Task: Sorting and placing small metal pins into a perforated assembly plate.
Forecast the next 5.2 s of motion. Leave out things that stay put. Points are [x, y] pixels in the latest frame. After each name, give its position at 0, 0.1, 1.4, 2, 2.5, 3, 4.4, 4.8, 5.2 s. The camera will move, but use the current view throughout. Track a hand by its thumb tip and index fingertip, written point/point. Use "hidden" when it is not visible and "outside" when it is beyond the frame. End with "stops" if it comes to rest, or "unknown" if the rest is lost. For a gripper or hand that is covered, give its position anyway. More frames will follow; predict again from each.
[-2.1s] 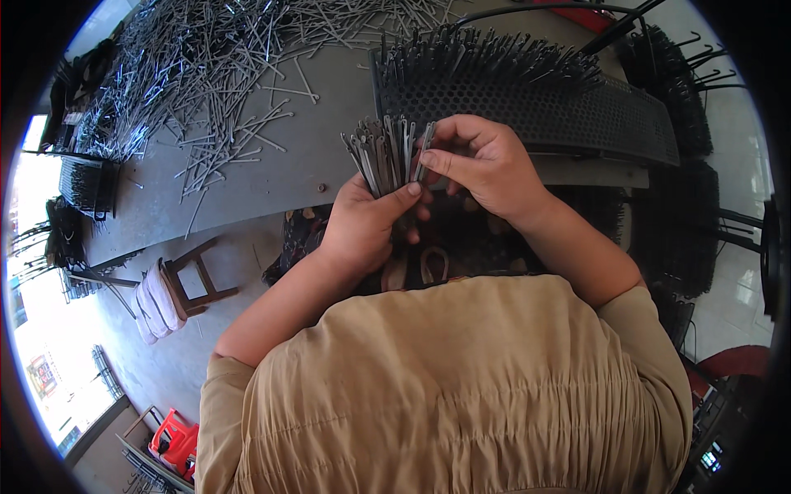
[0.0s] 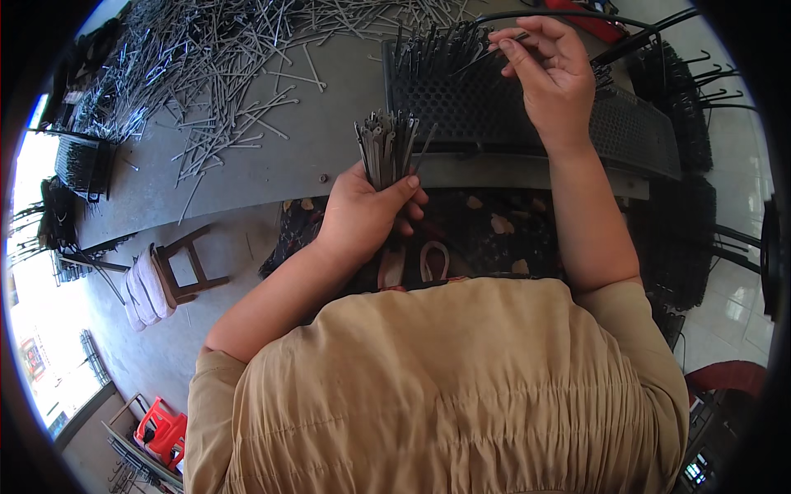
right hand: [510, 43]/[514, 19] [506, 42]/[511, 19] [454, 44]/[444, 31] [443, 48]/[432, 35] [455, 48]/[447, 37] [448, 56]/[442, 41] [471, 48]/[474, 42] [461, 47]/[457, 31] [457, 102]/[455, 89]

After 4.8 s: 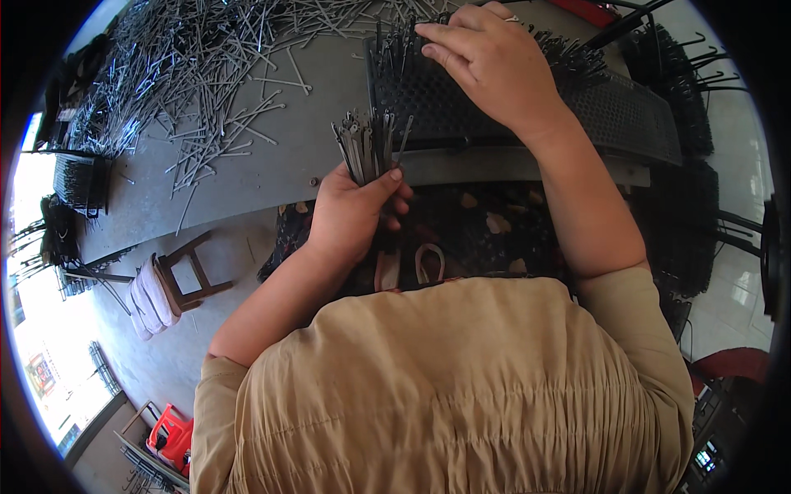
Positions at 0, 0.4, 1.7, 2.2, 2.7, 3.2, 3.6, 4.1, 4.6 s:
thin metal pin: hidden [422, 132] [491, 45] [485, 45] [483, 37] hidden hidden hidden hidden
left hand: [395, 172]/[393, 171] [401, 172]/[404, 168] [405, 179]/[408, 168] [401, 176]/[405, 168] [401, 175]/[402, 175] [402, 174]/[402, 174] [401, 174]/[401, 172] [408, 177]/[408, 177] [410, 179]/[415, 174]
right hand: [437, 40]/[431, 24] [438, 97]/[436, 84] [494, 42]/[520, 24] [488, 44]/[509, 28] [488, 35]/[501, 19] [476, 46]/[480, 33] [487, 44]/[485, 35] [486, 30]/[489, 36] [420, 151]/[411, 112]

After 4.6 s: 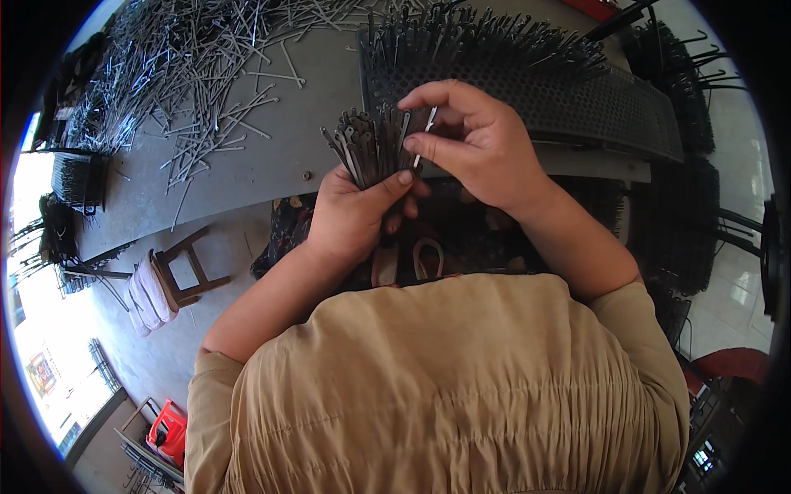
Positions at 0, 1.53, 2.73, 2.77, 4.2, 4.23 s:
bundle of metal pins: [371, 149] [359, 144] [410, 147] [409, 145] [413, 135] [413, 136]
thin metal pin: [424, 138] [481, 55] hidden hidden hidden hidden
thin metal pin: hidden hidden [485, 130] [493, 114] [540, 28] [538, 29]
left hand: [405, 172]/[411, 167] [394, 167]/[393, 163] [447, 166]/[449, 163] [444, 163]/[447, 162] stops
right hand: [415, 143]/[407, 103] [502, 48]/[497, 38] [505, 109]/[506, 87] [518, 93]/[522, 69] [537, 40]/[552, 6] [534, 40]/[552, 6]

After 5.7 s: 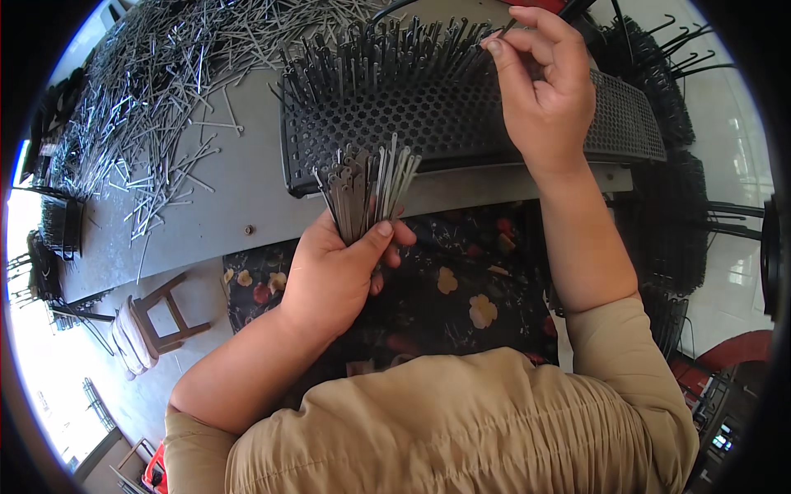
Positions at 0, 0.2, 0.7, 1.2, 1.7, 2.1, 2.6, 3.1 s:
few thin metal pins: hidden hidden hidden [426, 185] [526, 63] [528, 67] [532, 65] [549, 74]
left hand: [386, 216]/[392, 217] [398, 223]/[403, 229] [392, 221]/[398, 226] [394, 219]/[400, 215] [395, 224]/[397, 226] stops
right hand: [499, 38]/[520, 3] [507, 39]/[537, 22] [466, 63]/[472, 45] [444, 150]/[447, 120] [555, 50]/[566, 38] [563, 54]/[572, 45] [572, 48]/[578, 41] [595, 58]/[597, 51]

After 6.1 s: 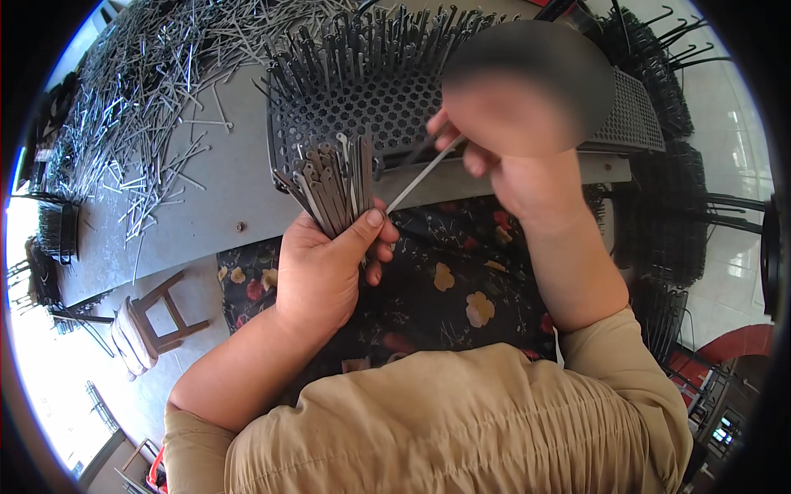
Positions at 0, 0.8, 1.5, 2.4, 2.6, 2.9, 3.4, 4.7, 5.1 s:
bundle of metal pins: [336, 191] [344, 195] [351, 198] [359, 193] [361, 196] [348, 201] [355, 199] stops
thin metal pin: [420, 149] [468, 49] hidden hidden hidden hidden hidden hidden hidden
thin metal pin: [421, 177] [428, 173] [436, 169] [506, 55] hidden hidden hidden hidden hidden
thin metal pin: hidden hidden hidden hidden [407, 181] [469, 130] [507, 48] hidden hidden
thin metal pin: hidden hidden hidden hidden hidden hidden hidden [539, 57] [512, 52]
right hand: [464, 100]/[455, 94] [491, 28]/[499, 14] [466, 132]/[462, 100] [515, 70]/[519, 54] [429, 183]/[429, 160] [476, 119]/[487, 89] [515, 44]/[537, 16] [561, 47]/[579, 39] [537, 40]/[549, 37]

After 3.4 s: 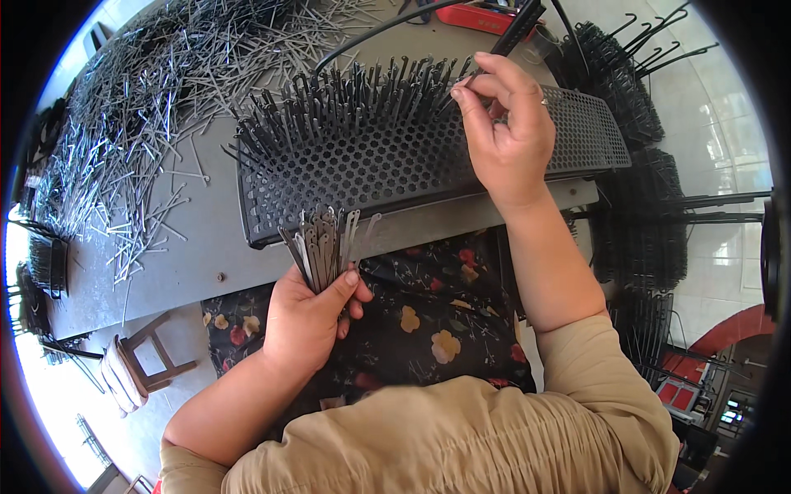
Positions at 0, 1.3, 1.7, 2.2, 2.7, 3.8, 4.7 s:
bundle of metal pins: [321, 252] [328, 253] [326, 251] [322, 255] [319, 254] [347, 258] [352, 261]
thin metal pin: hidden [486, 99] [459, 98] hidden hidden hidden hidden
thin metal pin: hidden hidden hidden [379, 243] [499, 97] [511, 98] hidden
left hand: [353, 274]/[352, 271] [360, 276]/[365, 268] [356, 274]/[357, 266] [360, 273]/[362, 263] [354, 273]/[358, 269] [375, 288]/[377, 279] [371, 290]/[381, 275]
right hand: [464, 88]/[481, 58] [508, 86]/[525, 74] [483, 82]/[495, 77] [386, 244]/[383, 228] [504, 96]/[537, 79] [521, 93]/[542, 73] [405, 228]/[399, 205]

